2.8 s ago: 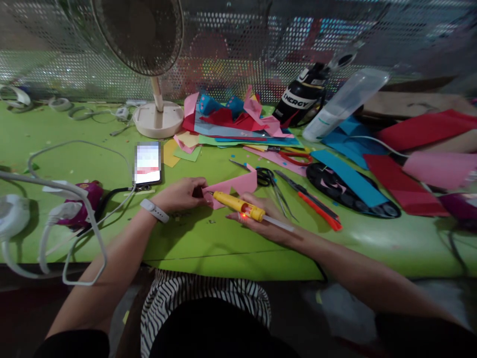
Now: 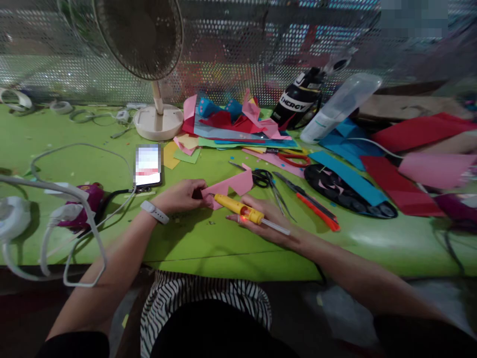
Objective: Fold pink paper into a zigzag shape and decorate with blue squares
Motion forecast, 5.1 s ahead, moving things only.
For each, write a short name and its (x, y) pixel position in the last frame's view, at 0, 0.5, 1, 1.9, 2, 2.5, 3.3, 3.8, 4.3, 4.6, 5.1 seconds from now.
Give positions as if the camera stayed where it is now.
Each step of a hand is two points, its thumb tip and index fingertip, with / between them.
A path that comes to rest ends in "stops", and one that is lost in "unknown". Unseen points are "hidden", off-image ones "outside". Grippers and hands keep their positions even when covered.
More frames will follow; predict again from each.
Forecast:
yellow hot glue gun: (240, 209) (335, 175) (339, 182) (343, 185) stops
dark metal tweezers: (280, 201) (280, 201) (280, 201) (302, 145) (293, 142) (272, 144) (257, 143) (255, 145) (254, 146) (255, 146) (266, 138)
left hand: (213, 205)/(204, 201) (210, 201)/(207, 196) (212, 199)/(208, 193) stops
right hand: (232, 218)/(245, 216) (314, 187)/(330, 177) (342, 193)/(340, 182) (288, 149)/(290, 147) (278, 144)/(278, 145) (257, 147)/(256, 149) (242, 146)/(241, 149) (241, 147)/(240, 149) (240, 149)/(239, 151) (242, 149)/(239, 151) (250, 139)/(247, 143)

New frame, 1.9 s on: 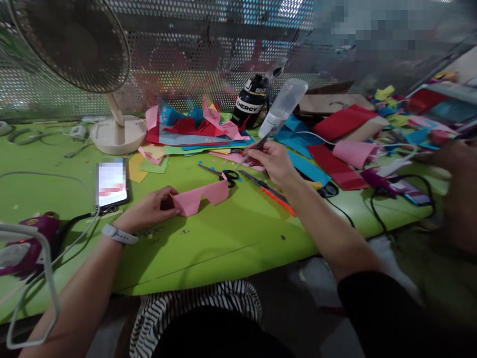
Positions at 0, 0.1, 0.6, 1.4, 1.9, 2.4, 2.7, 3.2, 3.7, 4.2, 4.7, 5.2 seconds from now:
dark metal tweezers: (256, 148) (248, 146) (232, 149) (219, 150) (218, 151) (217, 153) (218, 152) (226, 144) (232, 155) (231, 155) (232, 155) (230, 178)
left hand: (183, 212)/(181, 203) (183, 212)/(181, 203) (184, 213)/(181, 203) (184, 213)/(182, 204) (184, 213)/(182, 204) (184, 214)/(182, 204) (184, 213)/(182, 203) (184, 213)/(182, 203) (184, 213)/(182, 203) (184, 212)/(183, 203) (185, 213)/(183, 203) (182, 200)/(180, 197)
right hand: (245, 152)/(247, 150) (236, 149)/(237, 149) (220, 153)/(220, 155) (207, 154)/(207, 156) (206, 155)/(206, 157) (205, 156)/(205, 158) (207, 156)/(205, 158) (212, 147)/(211, 150) (222, 161)/(220, 162) (220, 161)/(218, 162) (220, 159)/(219, 161) (213, 185)/(209, 183)

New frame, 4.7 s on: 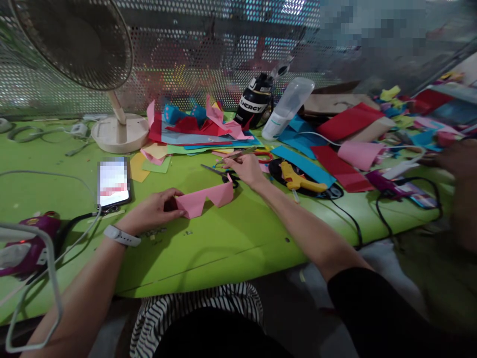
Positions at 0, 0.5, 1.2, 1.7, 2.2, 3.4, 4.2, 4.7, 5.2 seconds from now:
pink paper glasses cutout: (206, 197) (202, 200) (200, 203) (204, 201) (203, 201) (197, 204) stops
dark metal tweezers: (236, 155) (237, 178) (231, 191) (231, 179) (232, 179) (218, 185) stops
small blue paper square: hidden (195, 192) (189, 200) (188, 197) (189, 199) (181, 205) stops
left hand: (188, 214)/(185, 203) (185, 201)/(183, 198) (190, 204)/(192, 204) (187, 202)/(189, 200) (188, 204)/(191, 203) (182, 212)/(181, 203) (183, 212)/(183, 206) (185, 210)/(183, 206) (185, 207)/(183, 207)
right hand: (223, 159)/(222, 161) (218, 186)/(214, 183) (210, 200)/(204, 196) (213, 187)/(211, 184) (212, 190)/(210, 186) (197, 199)/(198, 195) stops

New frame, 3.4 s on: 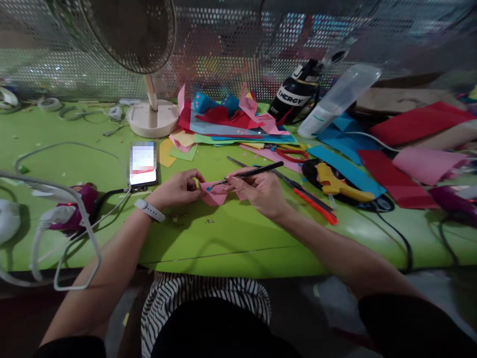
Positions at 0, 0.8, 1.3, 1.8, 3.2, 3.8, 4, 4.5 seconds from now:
pink paper glasses cutout: (221, 192) (220, 194) (220, 194) (220, 194) (222, 195) (221, 196) (221, 195) (231, 189)
dark metal tweezers: (248, 174) (245, 173) (244, 175) (245, 175) (246, 173) (246, 174) (246, 174) (272, 158)
right hand: (226, 184)/(226, 182) (223, 181)/(224, 180) (224, 183)/(221, 184) (224, 184)/(222, 183) (226, 181)/(225, 178) (226, 181)/(224, 179) (225, 182)/(223, 179) (250, 162)/(247, 157)

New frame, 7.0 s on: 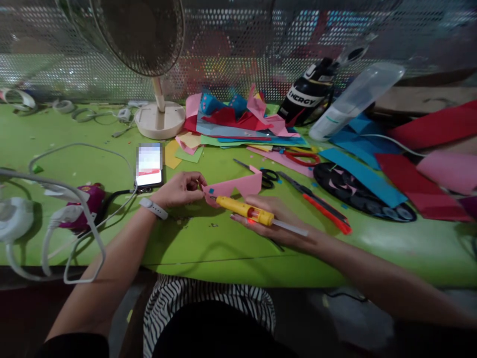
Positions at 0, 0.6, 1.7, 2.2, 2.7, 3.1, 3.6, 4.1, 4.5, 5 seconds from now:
pink paper glasses cutout: (233, 186) (233, 185) (233, 185) (234, 184) (232, 184) (229, 178) stops
yellow hot glue gun: (246, 210) (247, 209) (247, 209) (247, 208) (309, 186) (356, 181) (368, 188) stops
dark metal tweezers: (274, 241) (274, 241) (274, 241) (274, 241) (274, 241) (274, 241) (274, 241) (268, 215) (285, 197) (283, 197)
small blue paper square: (211, 191) (211, 191) (211, 190) (210, 191) (209, 188) (206, 182) stops
left hand: (206, 197)/(206, 192) (209, 198)/(206, 195) (209, 198)/(206, 195) (209, 198)/(206, 195) (208, 195)/(205, 192) (206, 187)/(203, 186) stops
right hand: (238, 221)/(248, 219) (241, 219)/(251, 219) (238, 219)/(250, 219) (239, 219)/(248, 219) (287, 195)/(302, 196) (344, 191)/(356, 181) (283, 215)/(295, 218) (269, 221)/(258, 212) (282, 206)/(272, 194) (284, 192)/(287, 195)

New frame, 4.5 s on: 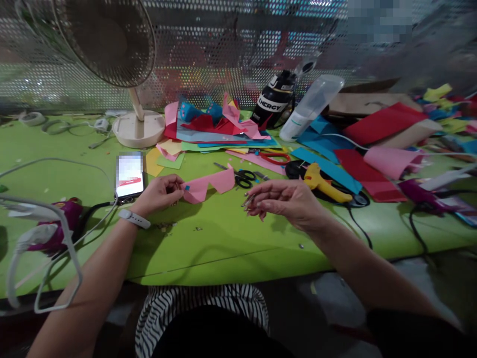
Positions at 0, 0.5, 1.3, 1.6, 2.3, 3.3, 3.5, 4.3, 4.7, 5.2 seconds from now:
dark metal tweezers: (255, 198) (255, 198) (293, 139) (290, 140) hidden (223, 184) stops
right hand: (255, 206)/(247, 196) (257, 193)/(260, 195) (279, 138)/(276, 143) (275, 138)/(274, 143) unknown

